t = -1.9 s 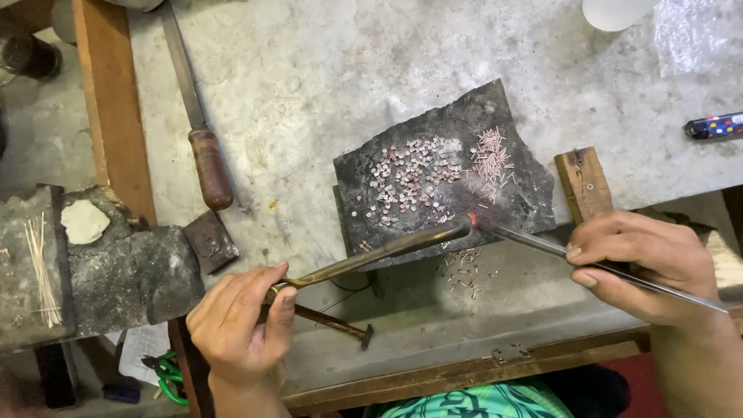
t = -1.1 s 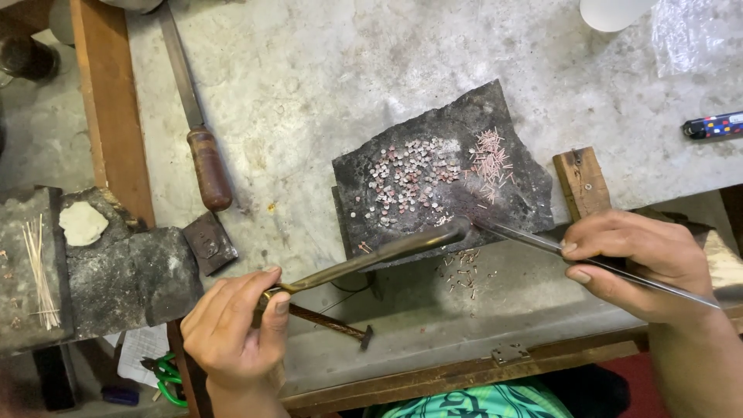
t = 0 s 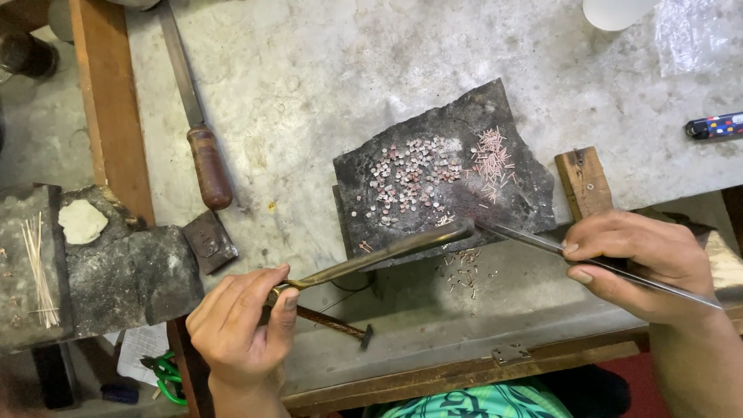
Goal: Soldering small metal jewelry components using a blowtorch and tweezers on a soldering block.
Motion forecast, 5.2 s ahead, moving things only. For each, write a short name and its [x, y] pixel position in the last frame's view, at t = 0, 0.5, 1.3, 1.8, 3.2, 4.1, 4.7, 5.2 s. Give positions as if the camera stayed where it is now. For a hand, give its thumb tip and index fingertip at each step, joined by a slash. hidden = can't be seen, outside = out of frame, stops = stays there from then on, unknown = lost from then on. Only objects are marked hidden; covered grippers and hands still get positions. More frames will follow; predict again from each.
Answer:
brass blowtorch: [360, 260] [360, 261] [331, 243] [309, 234] [352, 261] [353, 262] [334, 256] [325, 252]
long steel tweezers: [599, 265] [599, 265] [599, 263] [599, 273] [585, 276] [584, 275] [592, 273] [592, 272]
left hand: [293, 289]/[285, 271] [293, 289]/[287, 273] [258, 287]/[254, 269] [236, 290]/[233, 272] [291, 294]/[287, 280] [292, 294]/[289, 280] [268, 300]/[264, 282] [262, 296]/[261, 281]
right hand: [568, 273]/[570, 257] [569, 274]/[571, 256] [571, 271]/[572, 257] [561, 278]/[570, 259] [546, 275]/[553, 261] [543, 276]/[552, 261] [560, 277]/[564, 257] [553, 270]/[558, 258]

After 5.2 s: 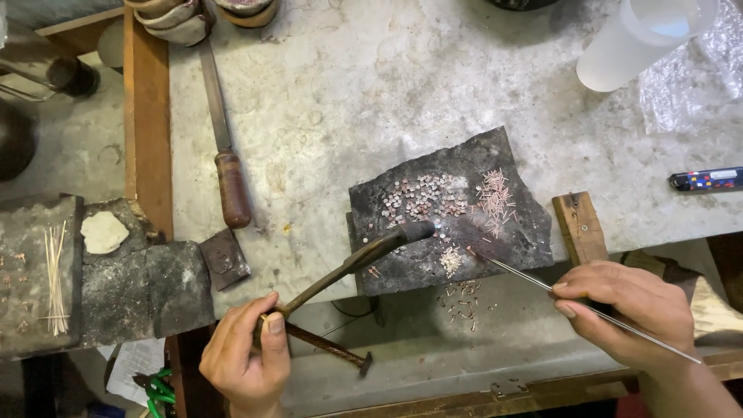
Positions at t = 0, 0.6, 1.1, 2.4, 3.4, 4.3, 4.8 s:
brass blowtorch: [337, 275] [343, 277] [359, 284] [348, 282] [352, 284] [351, 282] [359, 285]
long steel tweezers: [587, 308] [587, 310] [576, 306] [581, 304] [613, 313] [609, 299] [595, 304]
tiny copper stud pin: hidden hidden hidden hidden [486, 240] [486, 240] [476, 255]
left hand: [275, 314]/[274, 299] [281, 315]/[279, 299] [298, 315]/[292, 300] [282, 317]/[280, 300] [285, 317]/[283, 300] [284, 316]/[282, 300] [296, 316]/[292, 300]
right hand: [551, 304]/[556, 294] [548, 303]/[555, 295] [541, 308]/[545, 291] [548, 304]/[555, 286] [571, 309]/[574, 298] [570, 289]/[578, 279] [560, 305]/[570, 288]

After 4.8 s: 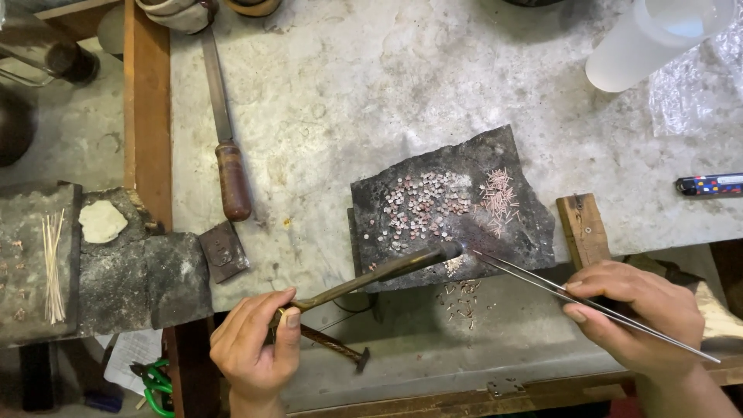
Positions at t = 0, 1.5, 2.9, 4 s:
long steel tweezers: [598, 307] [582, 305] [597, 304] [601, 305]
right hand: [563, 306]/[573, 290] [544, 304]/[549, 292] [560, 296]/[569, 283] [562, 296]/[571, 286]

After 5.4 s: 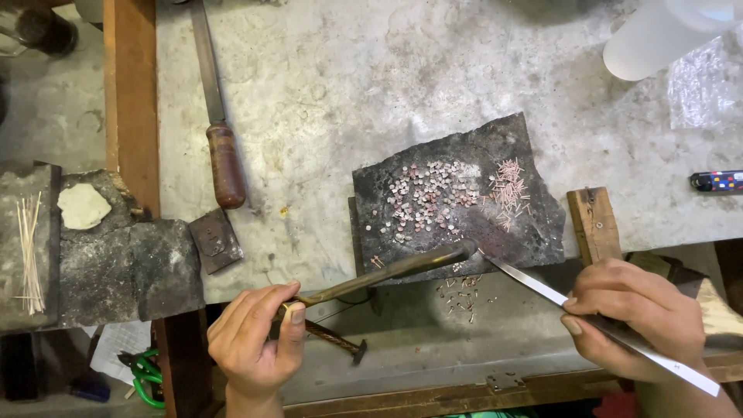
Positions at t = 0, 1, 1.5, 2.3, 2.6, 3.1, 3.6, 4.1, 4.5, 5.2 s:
brass blowtorch: [370, 280] [371, 279] [387, 282] [353, 275] [351, 267] [350, 269] [357, 271] [363, 275] stops
long steel tweezers: [599, 322] [606, 334] [603, 331] [643, 320] [631, 307] [626, 306] [608, 319] stops
left hand: [301, 306]/[297, 287] [300, 307]/[296, 288] [326, 305]/[320, 288] [285, 307]/[283, 289] [283, 303]/[280, 285] [282, 304]/[280, 286] [288, 305]/[287, 287] stops
right hand: [563, 316]/[570, 303] [584, 312]/[572, 324] [578, 306]/[566, 320] [604, 316]/[597, 285] [601, 306]/[600, 274] [584, 301]/[590, 290] [569, 306]/[578, 299] stops

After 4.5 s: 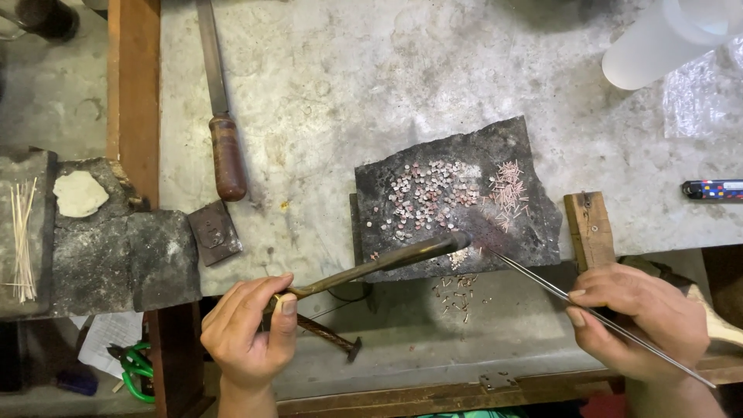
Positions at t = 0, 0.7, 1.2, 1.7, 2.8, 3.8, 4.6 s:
brass blowtorch: [362, 269] [362, 270] [364, 270] [376, 275] [381, 262] [350, 239] [348, 234]
long steel tweezers: [604, 320] [603, 323] [602, 316] [604, 318] [601, 316] [589, 262] [585, 269]
left hand: [291, 298]/[290, 280] [290, 298]/[288, 280] [292, 298]/[289, 280] [302, 297]/[299, 280] [304, 279]/[298, 263] [265, 280]/[261, 257] [261, 272]/[257, 254]
right hand: [564, 307]/[577, 296] [561, 307]/[573, 298] [565, 303]/[574, 294] [564, 308]/[575, 294] [560, 303]/[570, 294] [560, 257]/[576, 247] [544, 257]/[551, 247]

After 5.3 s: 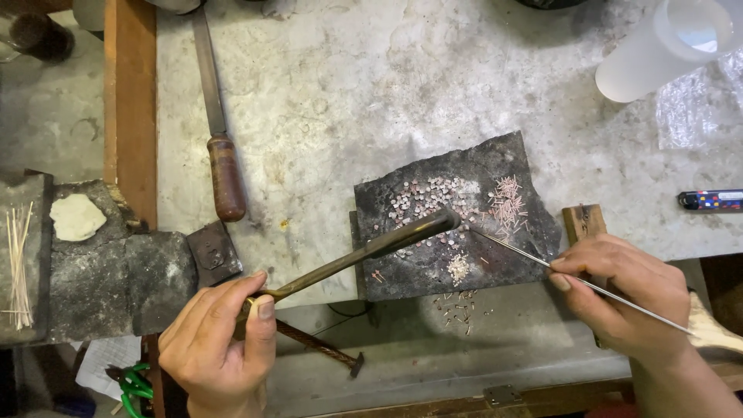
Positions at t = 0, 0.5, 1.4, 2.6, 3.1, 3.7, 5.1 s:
brass blowtorch: [351, 258] [351, 255] [346, 252] [348, 252] [370, 268] [367, 258] [352, 259]
long steel tweezers: [583, 282] [586, 283] [588, 277] [604, 263] [597, 286] [591, 284] [617, 295]
left hand: [264, 298]/[260, 279] [267, 298]/[264, 276] [260, 294]/[256, 276] [265, 293]/[260, 275] [291, 296]/[289, 281] [288, 294]/[284, 277] [271, 297]/[266, 279]
right hand: [553, 273]/[557, 267] [557, 279]/[563, 266] [562, 273]/[567, 261] [579, 255]/[578, 241] [569, 280]/[568, 270] [566, 280]/[567, 262] [595, 296]/[599, 284]

